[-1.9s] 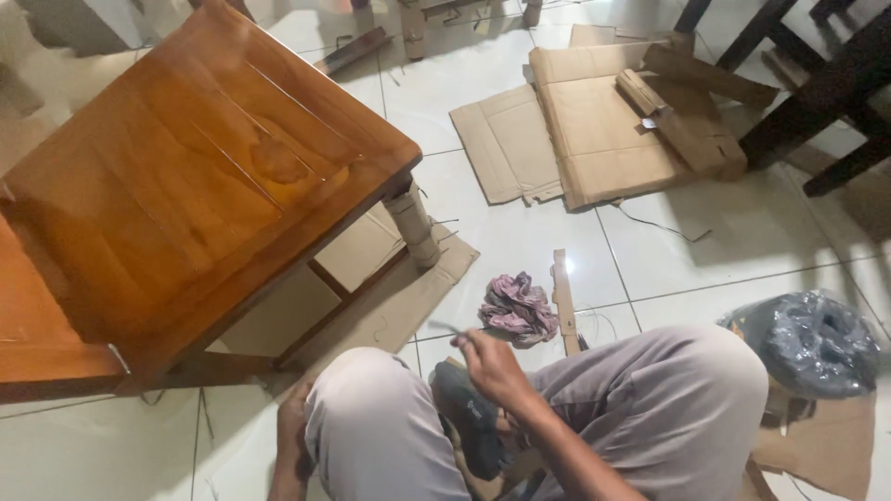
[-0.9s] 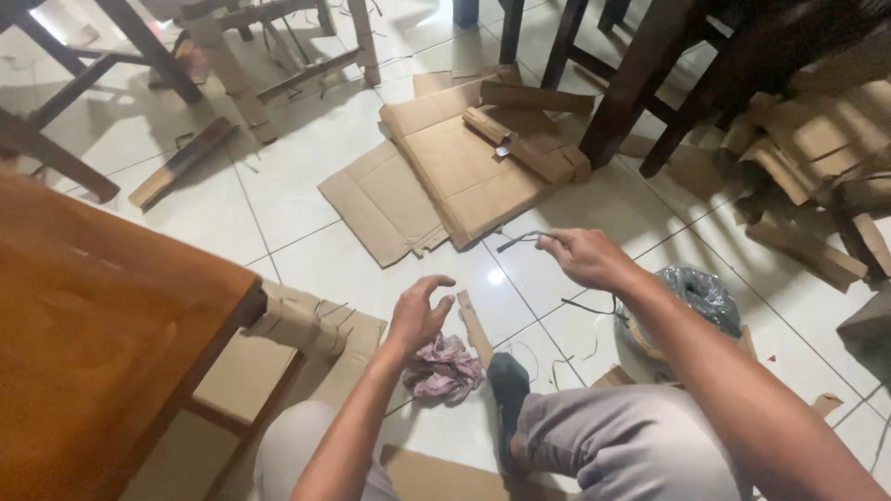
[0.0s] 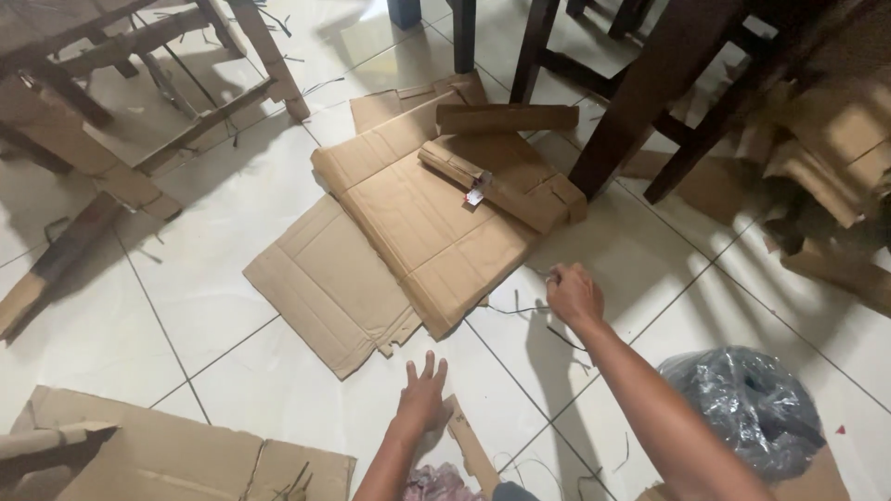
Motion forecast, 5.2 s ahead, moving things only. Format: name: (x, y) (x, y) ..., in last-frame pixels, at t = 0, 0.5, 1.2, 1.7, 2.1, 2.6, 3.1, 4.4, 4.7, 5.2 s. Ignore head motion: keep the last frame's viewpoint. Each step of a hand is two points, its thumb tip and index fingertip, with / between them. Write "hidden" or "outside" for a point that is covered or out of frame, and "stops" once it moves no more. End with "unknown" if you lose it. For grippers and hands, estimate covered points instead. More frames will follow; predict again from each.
thin dark tying cord: (543, 306) (497, 316) (487, 294) (482, 282) (468, 298) (445, 369) (489, 288) outside outside outside
notched folded cardboard strip with label: (486, 188) (486, 188) (486, 188) (486, 188) (486, 188) (486, 188) (474, 270) (381, 487) outside outside
large folded cardboard cover: (440, 206) (440, 218) (429, 213) (429, 204) (425, 234) (434, 273) (439, 261) (416, 324) stops
flat pale cardboard sheet with torn edge: (329, 285) (329, 285) (304, 283) (302, 271) (284, 293) (301, 320) stops
left hand: (443, 410)/(443, 363) (450, 406)/(435, 376) (336, 349)/(313, 357) (322, 350)/(314, 350) (315, 369)/(283, 376) (422, 349)/(378, 309) (408, 343)/(387, 314) outside outside outside
right hand: (556, 283)/(555, 276) (475, 273)/(480, 287) (467, 265)/(467, 275) (456, 255)/(460, 264) (444, 297)/(445, 305) (440, 375)/(448, 393) (474, 318)/(488, 300) outside outside outside

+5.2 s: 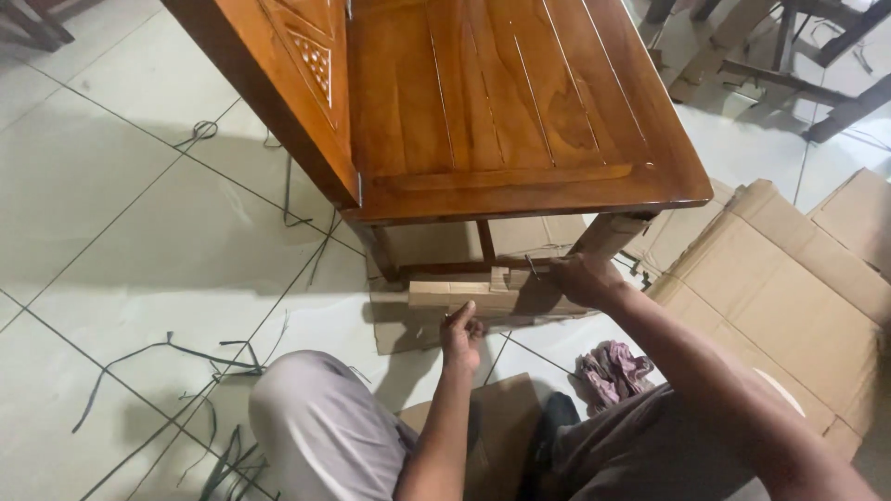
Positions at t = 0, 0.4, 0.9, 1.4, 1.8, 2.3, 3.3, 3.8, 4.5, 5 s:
notched folded cardboard strip with label: (498, 294) (484, 271) (476, 254) (477, 256) (476, 257) (479, 252) (492, 218) (486, 230) (494, 225) (495, 216)
left hand: (475, 300)/(463, 312) (464, 295)/(453, 305) (447, 273)/(442, 288) (421, 283)/(407, 292) (411, 281)/(398, 277) (415, 266)/(396, 266) (468, 279)/(467, 250) (459, 277)/(460, 255) (464, 268)/(463, 252) (463, 275)/(463, 241)
right hand: (559, 285)/(559, 278) (539, 270)/(534, 260) (534, 260)/(537, 269) (549, 259)/(557, 259) (534, 259)/(539, 266) (536, 263)/(536, 257) (522, 260)/(519, 246) (527, 268)/(523, 257) (521, 263)/(516, 243) (502, 261)/(501, 256)

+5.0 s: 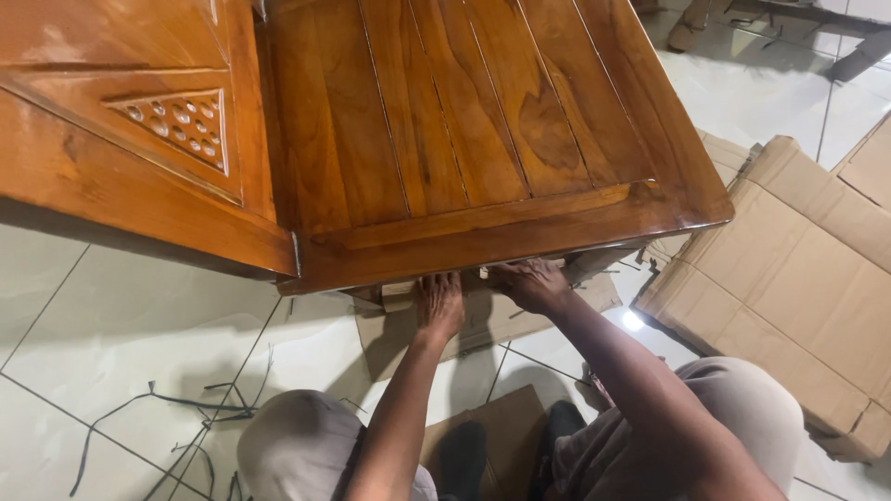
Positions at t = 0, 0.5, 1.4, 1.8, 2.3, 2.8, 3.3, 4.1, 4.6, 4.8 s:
thin dark tying cord: hidden hidden hidden hidden (519, 302) (523, 310) (520, 288) (522, 341) (548, 365) (535, 336)
left hand: (455, 299)/(451, 260) (468, 298)/(454, 262) (472, 296)/(455, 258) (503, 291)/(499, 265) (505, 284)/(508, 265) (510, 280)/(511, 263) (511, 280)/(511, 264) (512, 282)/(523, 261) (532, 280)/(526, 267) (534, 276)/(528, 270)
right hand: (496, 287)/(494, 278) (492, 274)/(500, 275) (505, 291)/(503, 269) (504, 284)/(503, 275) (522, 278)/(524, 274) (531, 281)/(533, 285) (537, 262)/(541, 277) (539, 292)/(537, 294) (554, 342)/(550, 341) (545, 326)/(541, 331)

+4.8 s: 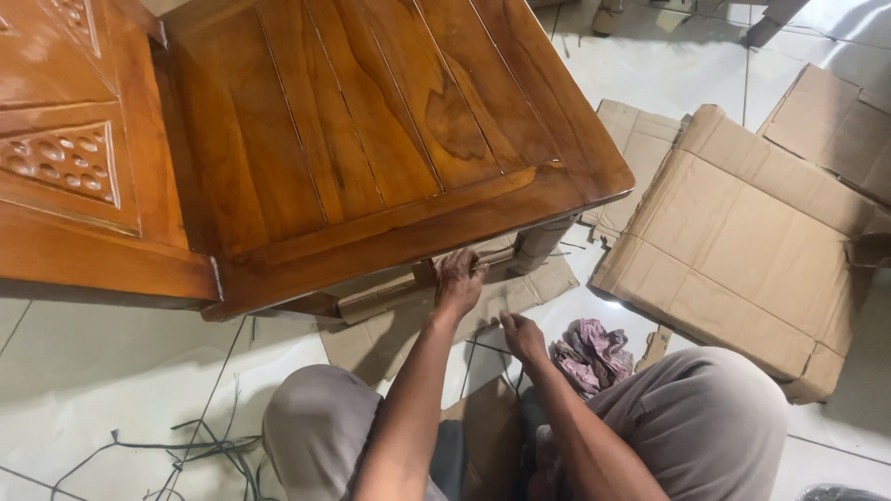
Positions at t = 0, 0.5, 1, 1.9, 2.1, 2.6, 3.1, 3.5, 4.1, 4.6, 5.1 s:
thin dark tying cord: (498, 326) (497, 310) (494, 275) (495, 271) (497, 272) (497, 274) (497, 275) (497, 277) (501, 273) (494, 271) (494, 269)
left hand: (487, 268)/(480, 262) (493, 263)/(488, 257) (496, 248)/(489, 254) (493, 264)/(487, 274) (486, 274)/(491, 273) (482, 264)/(496, 266) (480, 272)/(482, 268) (492, 266)/(485, 265) (486, 266)/(486, 267) (489, 250)/(479, 271) (489, 248)/(487, 256)
right hand: (506, 314)/(504, 319) (506, 273)/(499, 273) (497, 266)/(494, 261) (503, 262)/(501, 273) (506, 250)/(500, 250) (484, 236)/(486, 250) (488, 246)/(489, 246) (503, 278)/(508, 273) (497, 275)/(494, 281) (499, 284)/(502, 278) (496, 285)/(496, 289)

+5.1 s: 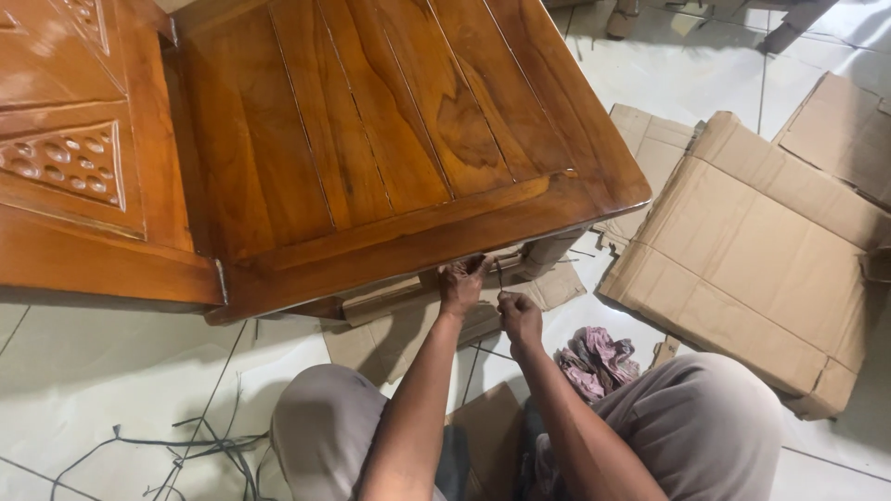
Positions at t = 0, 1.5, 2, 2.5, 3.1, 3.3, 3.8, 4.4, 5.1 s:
thin dark tying cord: (500, 280) (493, 296) (492, 283) (492, 287) (492, 290) (491, 289) (492, 284) stops
left hand: (495, 259)/(492, 267) (491, 296)/(490, 296) (504, 311)/(499, 311) (497, 314)/(495, 315) (495, 320)/(496, 322) (495, 318)/(494, 323) (480, 316)/(488, 299) (486, 291)/(490, 292) (498, 283)/(495, 283)
right hand: (501, 296)/(502, 301) (497, 321)/(492, 318) (500, 292)/(495, 295) (499, 298)/(495, 300) (494, 300)/(497, 297) (492, 296)/(491, 294) (494, 296)/(491, 299) (500, 294)/(498, 295) (506, 300)/(501, 294)

